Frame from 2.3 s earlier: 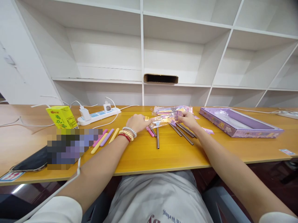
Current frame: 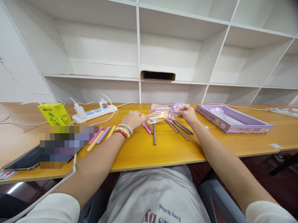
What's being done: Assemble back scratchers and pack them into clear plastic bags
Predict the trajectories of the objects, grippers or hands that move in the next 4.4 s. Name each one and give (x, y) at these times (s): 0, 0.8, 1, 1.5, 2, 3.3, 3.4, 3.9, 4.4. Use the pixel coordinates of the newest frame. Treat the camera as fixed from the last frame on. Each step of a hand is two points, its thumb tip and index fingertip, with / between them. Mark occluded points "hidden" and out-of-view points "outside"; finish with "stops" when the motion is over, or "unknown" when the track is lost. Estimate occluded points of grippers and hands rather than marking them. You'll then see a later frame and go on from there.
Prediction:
yellow back scratcher with yellow handle: (155, 116) (154, 116) (155, 117) (155, 118) (156, 119) (159, 120) stops
right hand: (174, 112)/(181, 111) (176, 113)/(175, 111) (175, 114)/(175, 112) (175, 113)/(173, 111) (171, 115)/(175, 114) (171, 116)/(173, 117) (171, 115)/(172, 117) (171, 117)/(172, 117) (173, 120)/(172, 117)

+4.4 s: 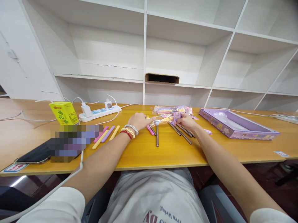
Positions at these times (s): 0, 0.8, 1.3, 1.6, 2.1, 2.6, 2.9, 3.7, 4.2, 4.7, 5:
clear plastic bag with purple header: (165, 120) (160, 125) (167, 122) (168, 120) (170, 116) (155, 110) (151, 108) (148, 107) (162, 107) (157, 123) (160, 109)
yellow back scratcher with yellow handle: (163, 121) (159, 124) (166, 122) (167, 120) (169, 117) (155, 112) (152, 110) (151, 109) (162, 109) (156, 124) (160, 109)
left hand: (155, 118)/(145, 125) (153, 122)/(154, 127) (149, 121)/(159, 116) (153, 123)/(157, 116) (157, 131)/(159, 128) (159, 125)/(157, 124) (162, 123)/(160, 122) (162, 124)/(158, 123) (159, 123)/(158, 123) (158, 121)/(154, 125) (148, 106)/(150, 111)

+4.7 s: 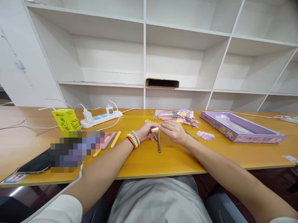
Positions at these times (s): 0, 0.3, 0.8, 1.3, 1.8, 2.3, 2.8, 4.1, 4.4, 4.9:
clear plastic bag with purple header: (159, 128) (160, 114) (164, 113) (168, 114) (173, 115) stops
yellow back scratcher with yellow handle: (158, 129) (160, 114) (164, 113) (168, 114) (171, 115) stops
telescopic metal back scratcher with yellow claw: (189, 134) (189, 134) (189, 134) (189, 134) (189, 134) (189, 134) (186, 135) (178, 122) stops
yellow handle sleeve: (115, 139) (115, 139) (115, 139) (115, 139) (115, 139) (115, 139) (115, 139) hidden (148, 122) (155, 127)
left hand: (159, 126)/(156, 130) (149, 111)/(151, 116) (150, 116)/(150, 119) (154, 120)/(153, 121) (152, 123)/(151, 124) (148, 126)/(151, 125) (147, 127)/(148, 128) unknown
right hand: (163, 130)/(157, 129) (166, 114)/(162, 113) (162, 112)/(162, 113) (159, 117)/(159, 116) (186, 115)/(185, 116) (183, 129)/(185, 131) (179, 129)/(185, 131) (181, 117)/(180, 119) (184, 116)/(180, 118) (186, 117)/(180, 117)

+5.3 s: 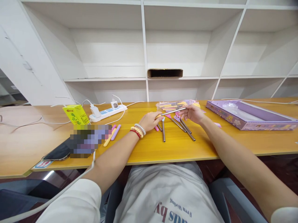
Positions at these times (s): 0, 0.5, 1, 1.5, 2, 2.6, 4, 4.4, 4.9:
telescopic metal back scratcher with yellow claw: (180, 110) (179, 109) (176, 111) (176, 113) (179, 114) (176, 115) (174, 117) stops
yellow handle sleeve: (157, 116) (155, 119) (154, 118) (152, 120) (154, 120) (154, 119) (154, 116) (157, 117) (161, 118)
left hand: (163, 118)/(163, 116) (162, 118)/(162, 122) (159, 119)/(159, 120) (159, 120)/(154, 124) (159, 122)/(158, 122) (160, 121)/(160, 122) (156, 118)/(155, 122) (159, 119)/(160, 121) (162, 121)/(162, 120)
right hand: (185, 108)/(181, 110) (185, 106)/(183, 108) (185, 109)/(185, 104) (183, 112)/(184, 112) (185, 113)/(186, 114) (182, 115)/(183, 115) (175, 118)/(179, 122) (174, 118)/(176, 121) (176, 118)/(177, 120)

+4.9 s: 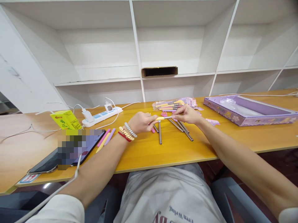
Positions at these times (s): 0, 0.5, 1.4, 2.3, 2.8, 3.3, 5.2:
telescopic metal back scratcher with yellow claw: (169, 117) (168, 117) (166, 123) (168, 119) (160, 114) (161, 115) (170, 110)
yellow handle sleeve: (156, 120) (149, 117) (156, 123) (158, 121) (145, 113) (139, 117) (117, 119)
left hand: (158, 122)/(158, 121) (153, 120)/(151, 120) (159, 123)/(158, 127) (161, 123)/(157, 123) (149, 115)/(147, 115) (159, 117)/(160, 116) (136, 116)/(135, 118)
right hand: (172, 118)/(174, 120) (170, 120)/(168, 121) (168, 126)/(168, 126) (170, 120)/(170, 118) (169, 117)/(168, 116) (170, 115)/(171, 116) unknown

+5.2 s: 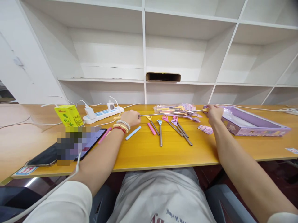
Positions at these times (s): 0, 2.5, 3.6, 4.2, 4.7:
telescopic metal back scratcher with yellow claw: (171, 113) (169, 111) (166, 117) (166, 107) (168, 106)
yellow handle sleeve: (119, 118) hidden (143, 118) hidden hidden
left hand: (138, 117)/(136, 118) (133, 113)/(130, 113) (161, 120)/(161, 118) (133, 109)/(134, 110) (121, 107)/(122, 107)

